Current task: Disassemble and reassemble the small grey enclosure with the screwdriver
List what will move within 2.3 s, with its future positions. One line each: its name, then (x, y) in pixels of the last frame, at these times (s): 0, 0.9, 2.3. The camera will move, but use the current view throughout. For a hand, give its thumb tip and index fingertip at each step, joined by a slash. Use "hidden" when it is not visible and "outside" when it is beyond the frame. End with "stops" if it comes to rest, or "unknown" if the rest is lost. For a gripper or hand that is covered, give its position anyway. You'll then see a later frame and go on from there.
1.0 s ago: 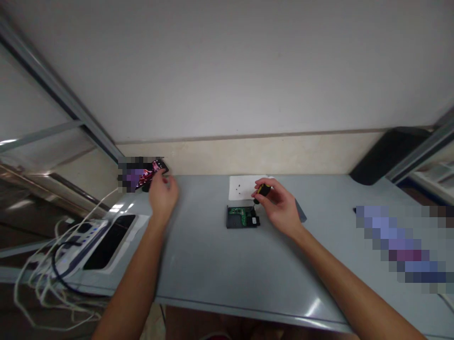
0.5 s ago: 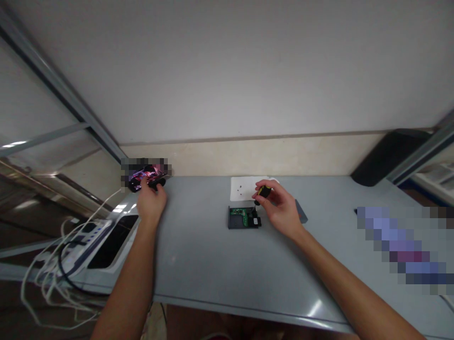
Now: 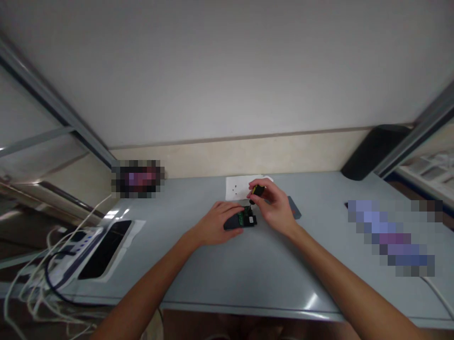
left hand: (242, 231)/(246, 212) (244, 230)/(248, 218) (234, 222)/(235, 224)

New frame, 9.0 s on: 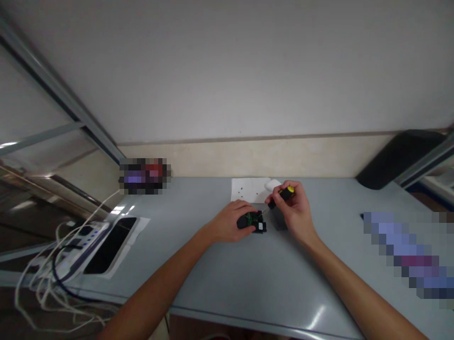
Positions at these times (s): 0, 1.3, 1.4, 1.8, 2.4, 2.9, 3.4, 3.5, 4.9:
left hand: (255, 229)/(260, 214) (258, 232)/(253, 221) (258, 232)/(253, 220) (258, 232)/(254, 219) (258, 232)/(256, 218) (259, 232)/(256, 218) (259, 233)/(259, 215) stops
right hand: (273, 194)/(282, 190) (268, 199)/(277, 194) (269, 198)/(278, 193) (269, 198)/(277, 193) (267, 200)/(275, 195) (269, 199)/(276, 194) (269, 200)/(275, 195) (269, 200)/(276, 195) (266, 202)/(272, 197)

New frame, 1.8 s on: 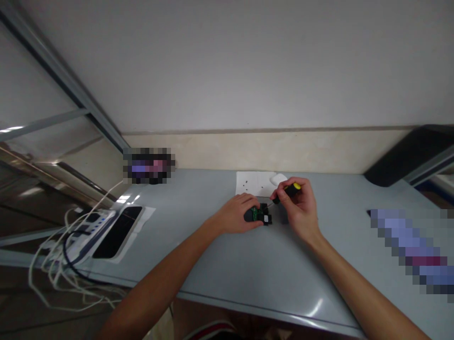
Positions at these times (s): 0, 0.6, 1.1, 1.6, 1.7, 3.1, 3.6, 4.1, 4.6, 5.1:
right hand: (277, 190)/(286, 186) (276, 192)/(284, 187) (278, 191)/(285, 187) (277, 192)/(283, 188) (277, 192)/(285, 188) (274, 194)/(281, 190) stops

